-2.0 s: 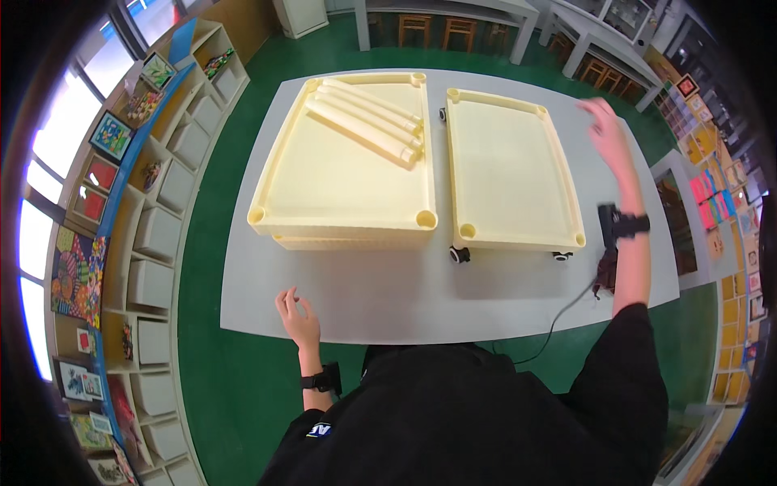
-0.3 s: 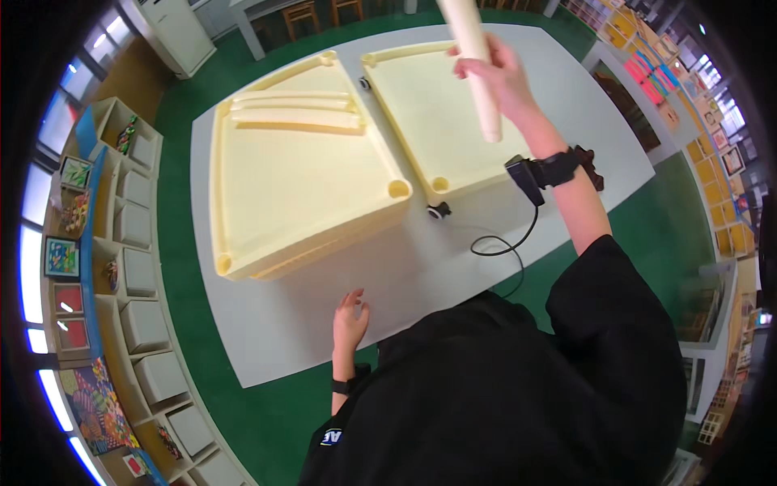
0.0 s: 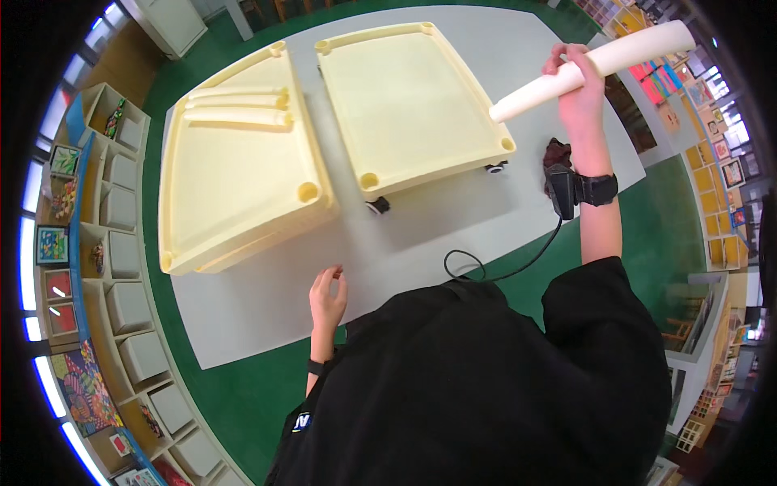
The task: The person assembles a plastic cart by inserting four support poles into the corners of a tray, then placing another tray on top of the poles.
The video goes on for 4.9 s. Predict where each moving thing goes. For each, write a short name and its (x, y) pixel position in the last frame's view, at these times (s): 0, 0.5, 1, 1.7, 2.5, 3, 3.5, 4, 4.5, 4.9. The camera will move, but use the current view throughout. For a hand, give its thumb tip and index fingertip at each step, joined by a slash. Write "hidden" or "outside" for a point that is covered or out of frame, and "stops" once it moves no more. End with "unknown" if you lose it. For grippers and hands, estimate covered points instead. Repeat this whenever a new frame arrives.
cream plastic support pole: (591, 66) (610, 84) (579, 106) (579, 67) (572, 121) (565, 106) (557, 100) (553, 96) stops
left hand: (340, 277)/(339, 267) (381, 207)/(380, 190) (369, 198)/(362, 175) (380, 198)/(373, 171) (380, 201)/(373, 174) (381, 196)/(375, 182) (382, 193)/(375, 182) (386, 192)/(379, 181) (378, 196)/(373, 184) (378, 194)/(374, 181)
right hand: (569, 54)/(568, 50) (614, 76)/(604, 69) (565, 97)/(569, 96) (572, 84)/(574, 75) (545, 130)/(541, 129) (535, 126)/(535, 127) (527, 127)/(526, 127) (526, 129)/(525, 129) (583, 90)/(631, 86) (560, 46)/(567, 39)

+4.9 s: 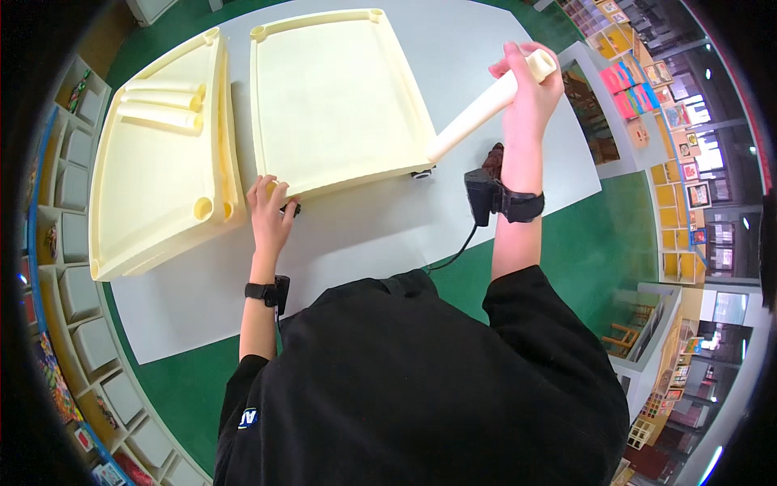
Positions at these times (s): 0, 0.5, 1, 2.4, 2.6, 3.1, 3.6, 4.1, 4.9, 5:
cream plastic support pole: (492, 102) (491, 104) (490, 105) (488, 116) (491, 114) (495, 121) (498, 119) (497, 124) (502, 121) (506, 118)
left hand: (292, 201)/(287, 188) (292, 204)/(286, 192) (293, 205)/(289, 194) (328, 200)/(318, 174) (332, 198)/(320, 172) (330, 202)/(319, 177) (329, 202)/(319, 175) (329, 206)/(324, 178) (314, 211)/(314, 181) (308, 221)/(307, 186)
right hand: (505, 47)/(519, 40) (501, 62)/(515, 68) (513, 90)/(524, 83) (516, 115)/(521, 103) (522, 117)/(522, 108) (497, 86)/(506, 94) (501, 109)/(512, 111) (501, 114)/(515, 116) (508, 112)/(515, 108) (518, 108)/(519, 102)

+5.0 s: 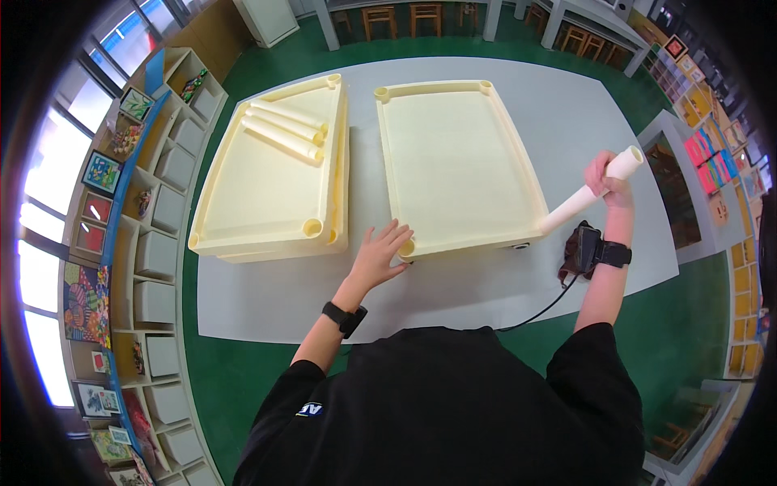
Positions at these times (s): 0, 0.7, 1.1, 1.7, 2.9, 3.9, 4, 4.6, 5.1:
cream plastic tray with caster wheels: (456, 165) (461, 183) (463, 189) (475, 183) (452, 187) (459, 193) stops
cream plastic support pole: (589, 193) (535, 67) stops
cream plastic support pole: (282, 137) (282, 137) (282, 137) (282, 137) (275, 139) (253, 140) (270, 126) (322, 100) (327, 95)
left hand: (406, 265)/(411, 233) (445, 289)/(466, 261) (375, 241)/(379, 228) (360, 220)/(363, 211) (289, 157)/(298, 149) (208, 92)/(202, 100) (234, 82)/(228, 91) (314, 67)/(304, 74) (321, 64)/(312, 70)
right hand: (603, 184)/(605, 178) (590, 180)/(607, 179) (528, 263)/(557, 234) (569, 232)/(574, 194) (550, 206)/(554, 177) (564, 212)/(565, 186) stops

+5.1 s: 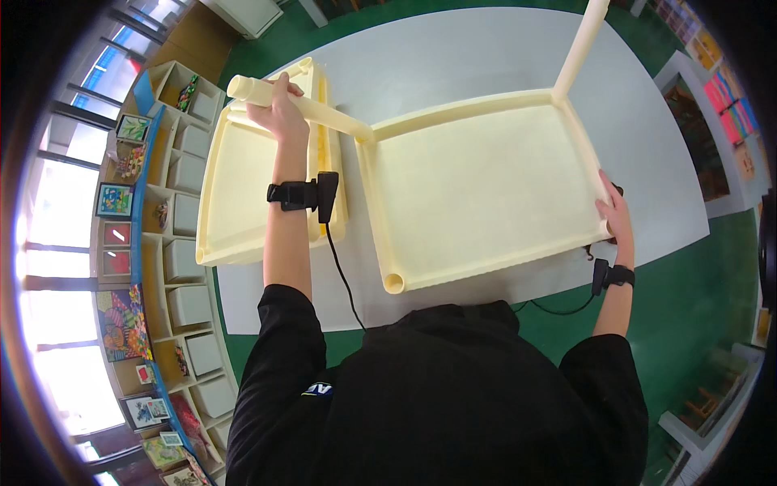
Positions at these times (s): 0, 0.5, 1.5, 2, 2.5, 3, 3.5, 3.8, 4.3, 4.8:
cream plastic tray with caster wheels: (483, 187) (487, 191) (485, 192) (484, 207) (486, 201) (483, 171) (509, 122) (510, 124) (502, 129) (504, 130)
cream plastic support pole: (302, 107) (304, 112) (330, 98) (317, 135) (307, 144) (311, 132) (362, 109) (377, 116) (389, 123) (383, 124)
left hand: (286, 73)/(276, 83) (285, 79)/(276, 86) (327, 90)/(315, 86) (310, 143)/(300, 129) (290, 143)/(279, 134) (297, 114)/(284, 114) (371, 72)/(356, 77) (390, 103)/(370, 103) (378, 121)/(366, 110) (402, 98)/(389, 104)
right hand: (600, 203)/(602, 174) (602, 207)/(603, 178) (606, 212)/(607, 183) (605, 211)/(606, 177) (588, 178)/(589, 155) (540, 163)/(567, 133) (499, 238)/(508, 193) (512, 209)/(509, 173) stops

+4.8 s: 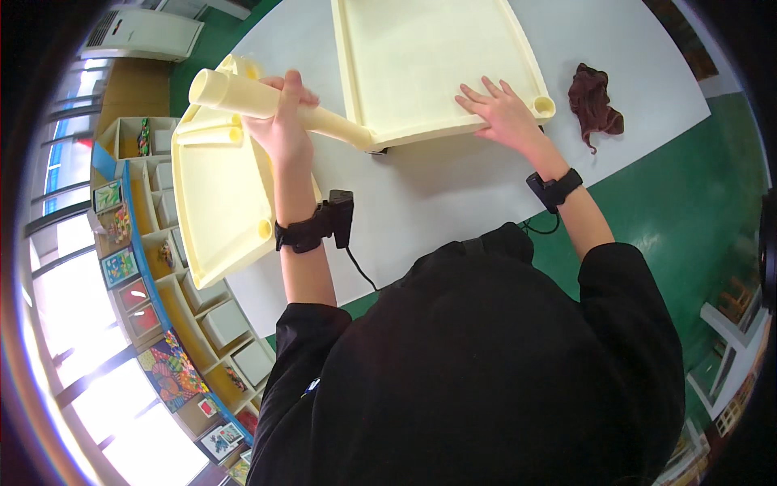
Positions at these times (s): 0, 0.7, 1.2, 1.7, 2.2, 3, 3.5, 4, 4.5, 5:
cream plastic tray with caster wheels: (432, 58) (437, 63) (410, 65) (422, 76) (432, 77) (418, 64) (432, 61) (431, 56) (416, 48) (434, 57)
cream plastic support pole: (289, 111) (297, 125) (298, 150) (277, 143) (280, 138) (289, 127) (286, 107) (286, 111) (288, 107) (227, 60)
left hand: (299, 76)/(288, 88) (319, 125)/(295, 113) (313, 194)/(302, 164) (315, 116)/(309, 133) (322, 134)/(304, 143) (336, 146)/(330, 142) (336, 115)/(326, 123) (333, 145)/(321, 137) (312, 142)/(294, 122) (225, 206)/(225, 188)
right hand: (481, 130)/(459, 95) (489, 137)/(467, 102) (492, 134)/(462, 99) (476, 147)/(452, 112) (475, 154)/(457, 119) (483, 162)/(464, 125) (471, 160)/(456, 124) (470, 160)/(457, 125) (487, 173)/(453, 132) (532, 144)/(496, 108)

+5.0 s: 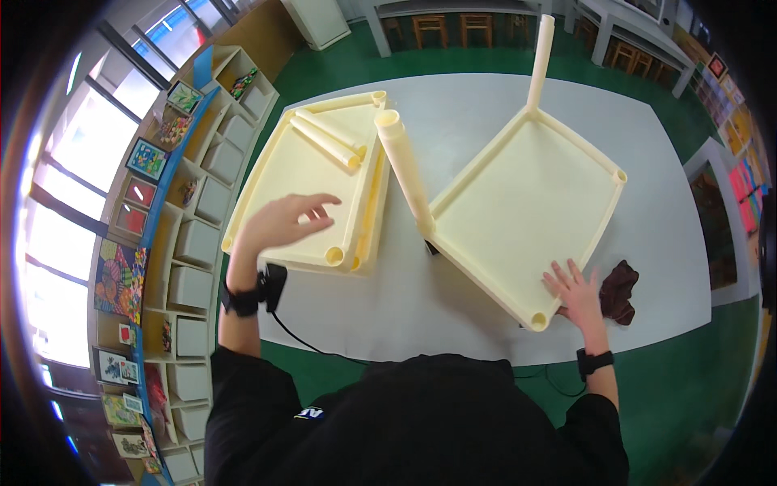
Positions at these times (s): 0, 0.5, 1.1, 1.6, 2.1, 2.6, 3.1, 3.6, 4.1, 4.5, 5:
cream plastic tray with caster wheels: (529, 213) (516, 212) (509, 224) (507, 217) (502, 223) stops
cream plastic support pole: (324, 141) (324, 141) (319, 148) (283, 143) (247, 164) (328, 234) (333, 241) (346, 250) (360, 247) (360, 245) (367, 246)
left hand: (328, 220)/(334, 206) (317, 157)/(329, 137) (337, 146)/(316, 138) (286, 152)/(291, 149) (289, 165)/(288, 166) (347, 216)/(339, 219) (343, 224)/(340, 223) (336, 222)/(316, 186) (349, 212)/(334, 194) (335, 199)/(339, 193) (336, 196)/(333, 216)
right hand: (558, 311)/(549, 274) (466, 305)/(479, 266) (531, 294)/(542, 272) (540, 279)/(542, 263) stops

